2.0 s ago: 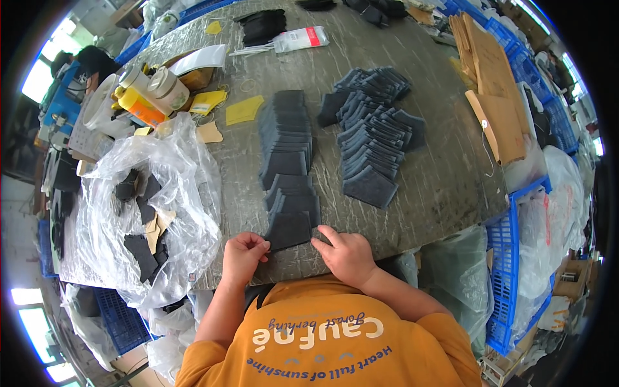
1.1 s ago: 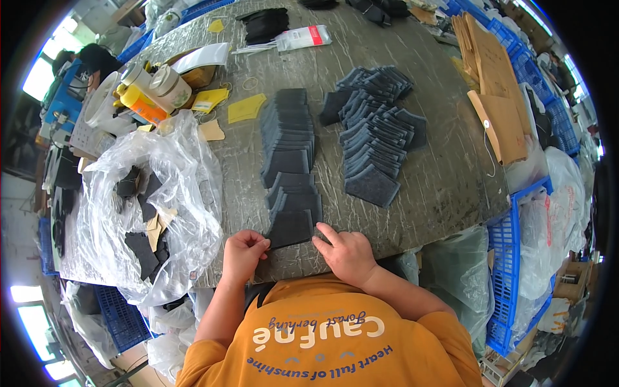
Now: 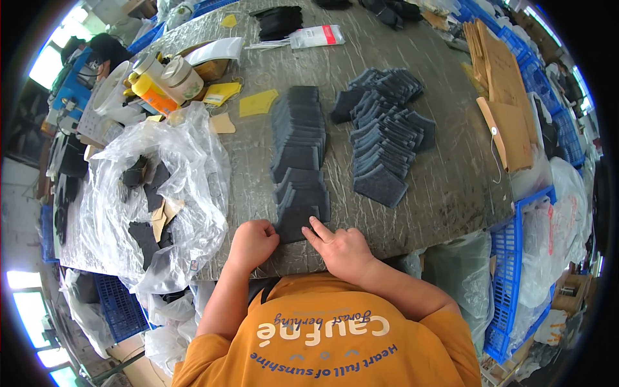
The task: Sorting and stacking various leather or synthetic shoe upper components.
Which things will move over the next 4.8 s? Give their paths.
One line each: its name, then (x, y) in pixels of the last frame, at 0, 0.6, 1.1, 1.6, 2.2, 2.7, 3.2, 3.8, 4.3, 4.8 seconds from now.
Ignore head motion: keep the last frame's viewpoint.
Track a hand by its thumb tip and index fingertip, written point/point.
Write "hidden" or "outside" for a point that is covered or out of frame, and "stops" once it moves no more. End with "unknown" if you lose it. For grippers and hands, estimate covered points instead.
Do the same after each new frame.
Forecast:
black patch for shoe upper: (297, 224) (298, 222) (367, 187) (374, 190) (374, 190) (374, 190) (374, 190) (374, 190) (374, 190) hidden
black patch for shoe upper: hidden hidden hidden hidden (317, 270) (300, 207) (308, 207) (306, 207) (303, 206) (342, 203)
tan backing paper: hidden hidden hidden hidden (334, 262) (468, 236) hidden hidden hidden hidden
left hand: (273, 237)/(270, 237) (274, 234)/(273, 233) (274, 200)/(286, 198) (326, 282)/(309, 201) (311, 253)/(319, 242) (275, 214)/(275, 215) (284, 213)/(283, 216) (285, 213)/(284, 217) (285, 219)/(277, 218) (294, 215)/(290, 206)
right hand: (326, 249)/(309, 231) (313, 221)/(313, 203) (379, 192)/(382, 182) (302, 250)/(303, 246) (318, 242)/(308, 239) (487, 227)/(490, 226) (480, 234)/(489, 229) (317, 255)/(308, 214) (311, 249)/(305, 215) (361, 195)/(362, 173)

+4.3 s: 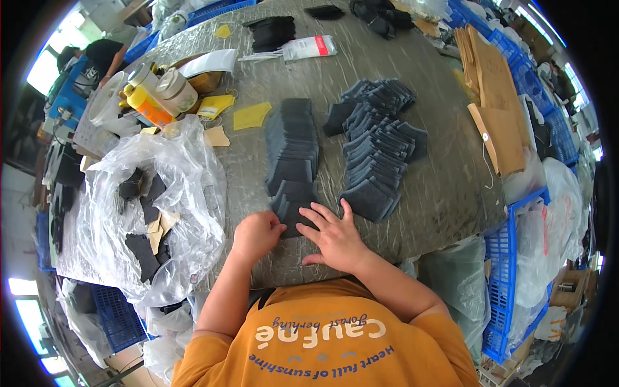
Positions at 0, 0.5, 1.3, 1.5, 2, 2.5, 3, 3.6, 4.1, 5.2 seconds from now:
stack of black paper-backed patches: (141, 252) (141, 252) (152, 235) (153, 231) (161, 240) (182, 216) (252, 206) (253, 227) (254, 226) (249, 237)
black patch for shoe upper: (297, 219) (339, 213) (365, 187) stops
left hand: (280, 231)/(272, 229) (289, 227)/(285, 218) (164, 242)/(147, 243) (163, 234)/(138, 232) (162, 240)/(136, 235) (179, 219)/(163, 210) (245, 226)/(237, 220) (232, 236)/(231, 233) (213, 230)/(213, 220) (228, 231)/(233, 225)
right hand: (306, 260)/(300, 227) (354, 206)/(355, 183) (377, 176)/(382, 152) (368, 182)/(369, 158) (301, 210)/(289, 192) (225, 237)/(225, 192) (259, 217)/(262, 198) (272, 212)/(260, 211) (268, 224)/(264, 224) (249, 241)/(244, 217)

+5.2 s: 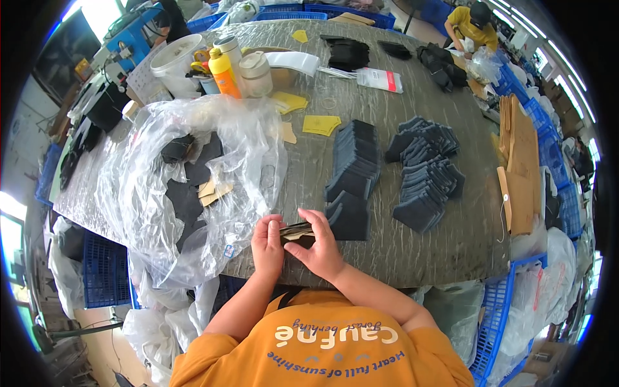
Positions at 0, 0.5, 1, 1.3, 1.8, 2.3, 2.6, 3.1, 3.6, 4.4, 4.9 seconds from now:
stack of black paper-backed patches: (297, 233) (296, 228) (289, 228) (284, 231) (292, 225) (303, 223) (304, 226) (308, 220) (296, 235) (292, 224) (298, 259)
left hand: (273, 222)/(278, 219) (273, 217)/(276, 216) (265, 213)/(274, 215) (264, 212)/(274, 214) (276, 215)/(284, 207) (274, 222)/(281, 214) (273, 222)/(278, 218) (283, 231)/(286, 229) (270, 248)/(280, 231) (276, 235)/(262, 210) (284, 212)/(297, 220)
right hand: (294, 238)/(300, 214) (318, 217)/(314, 211) (285, 244)/(289, 214) (295, 248)/(290, 218) (303, 234)/(296, 214) (311, 234)/(308, 214) (312, 239)/(308, 216) (314, 230)/(312, 214) (306, 241)/(308, 219) (309, 236)/(305, 217) (329, 246)/(341, 209)

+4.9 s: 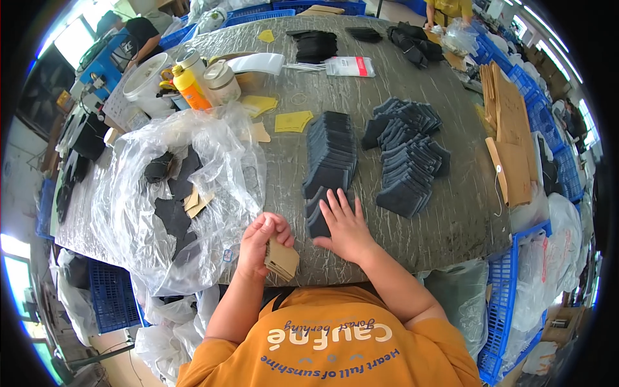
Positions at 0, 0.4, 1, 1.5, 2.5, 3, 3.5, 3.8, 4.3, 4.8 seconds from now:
stack of black paper-backed patches: (281, 260) (313, 242) (311, 256) hidden hidden hidden hidden hidden (297, 212) (291, 208)
black patch for shoe upper: hidden hidden (324, 246) (318, 283) (319, 238) (318, 238) (319, 239) (325, 231) (397, 209) (397, 209)
left hand: (262, 215)/(276, 222) (312, 256)/(320, 215) (311, 224)/(314, 213) (320, 267)/(322, 256) (302, 243)/(298, 243) (302, 243)/(297, 244) (304, 244)/(298, 245) (308, 242)/(303, 239) (301, 178)/(290, 167) (198, 86)/(181, 71)
right hand: (316, 242)/(323, 203) (321, 245)/(322, 237) (336, 235)/(331, 234) (325, 258)/(326, 262) (349, 257)/(352, 258) (348, 258)/(350, 256) (347, 257)/(347, 255) (346, 242)/(354, 227) (472, 219)/(472, 216) (477, 291)/(485, 290)

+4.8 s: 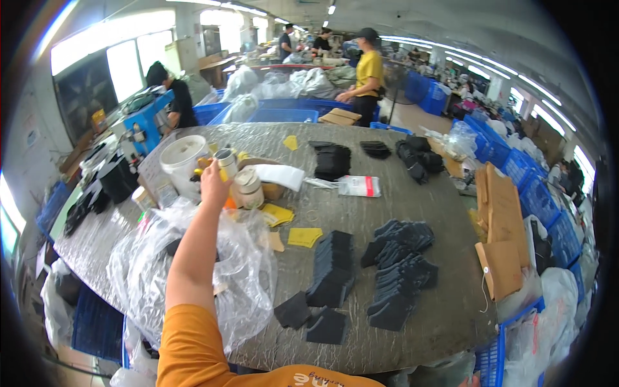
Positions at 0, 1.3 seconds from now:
yellow and orange bottle: (223, 187) (404, 313)
left hand: (228, 182)/(216, 162) (354, 299)/(364, 300)
right hand: (467, 378)/(475, 376) (388, 322)/(404, 306)

